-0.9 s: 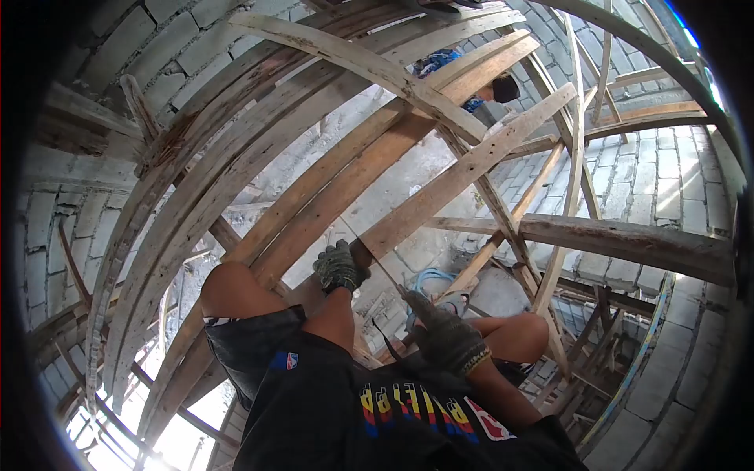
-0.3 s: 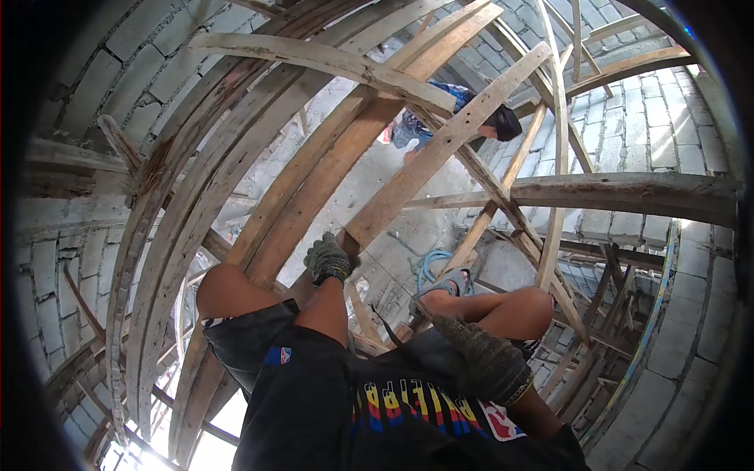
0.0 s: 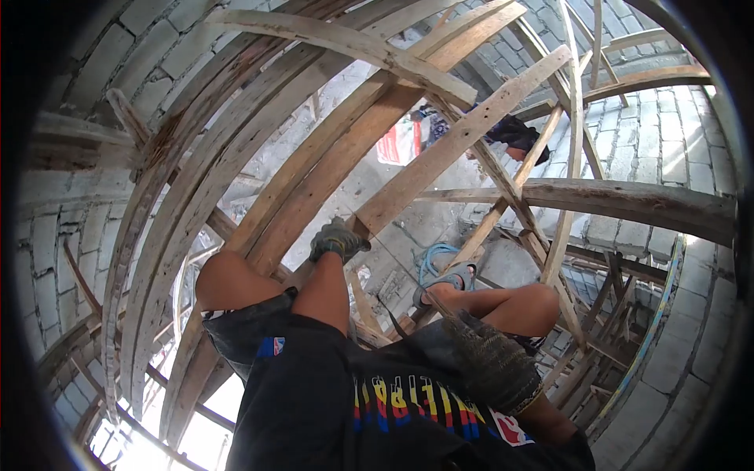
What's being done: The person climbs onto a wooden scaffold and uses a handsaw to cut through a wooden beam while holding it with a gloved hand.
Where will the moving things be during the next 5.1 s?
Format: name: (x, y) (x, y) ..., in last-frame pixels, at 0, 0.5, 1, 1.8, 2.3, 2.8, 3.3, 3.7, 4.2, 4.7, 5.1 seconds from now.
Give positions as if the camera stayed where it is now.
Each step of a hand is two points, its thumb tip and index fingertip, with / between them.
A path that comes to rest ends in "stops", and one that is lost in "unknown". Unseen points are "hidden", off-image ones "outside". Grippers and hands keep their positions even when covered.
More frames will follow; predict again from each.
handsaw: (410, 274) (383, 251) (374, 246) (354, 215) (354, 216) (354, 221) (363, 229) (349, 212) (349, 212) (356, 217) (356, 220)
left hand: (367, 250)/(337, 227) (334, 217)/(330, 235) stops
right hand: (448, 364)/(441, 328) (427, 322)/(419, 282) (424, 297)/(400, 260) (385, 254)/(375, 232) (386, 255)/(370, 222) (387, 256)/(371, 223) (392, 270)/(388, 242) (380, 246)/(369, 223) (387, 253)/(369, 222) (392, 261)/(381, 237) (386, 257)/(373, 227)

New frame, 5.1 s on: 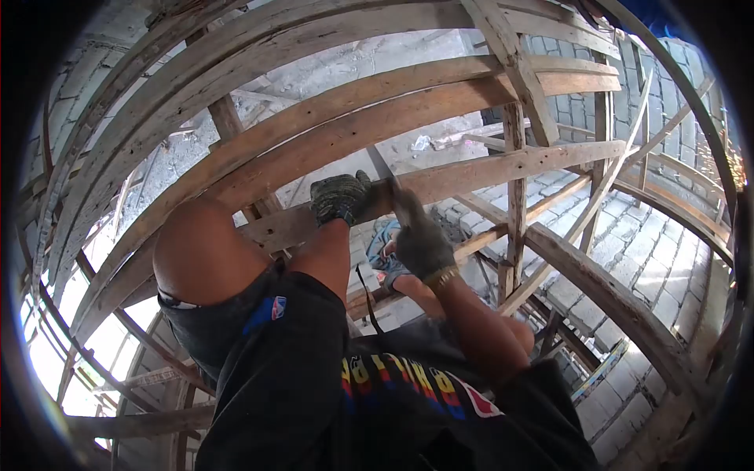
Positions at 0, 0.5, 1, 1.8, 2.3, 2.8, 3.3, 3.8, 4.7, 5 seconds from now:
handsaw: (392, 188) (392, 186) (390, 181) (414, 247) (411, 243) (411, 242) (407, 237) (409, 234) (413, 241) (398, 198)
right hand: (405, 244)/(406, 206) (401, 239)/(403, 206) (401, 238)/(399, 203) (427, 307)/(430, 263) (426, 309)/(430, 265) (418, 303)/(425, 269) (414, 293)/(418, 254) (410, 294)/(417, 252) (410, 308)/(426, 260) (407, 248)/(409, 218)

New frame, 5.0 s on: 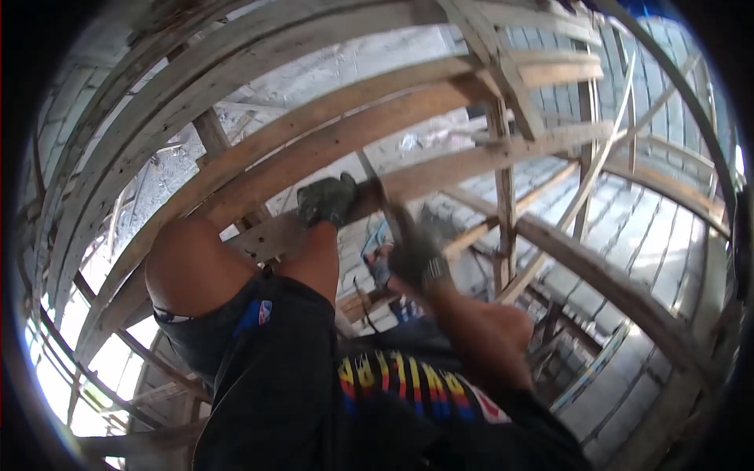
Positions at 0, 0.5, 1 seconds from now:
handsaw: (384, 198) (386, 205) (391, 214)
right hand: (397, 247)/(397, 217) (401, 258)/(402, 216) (402, 265)/(403, 225)

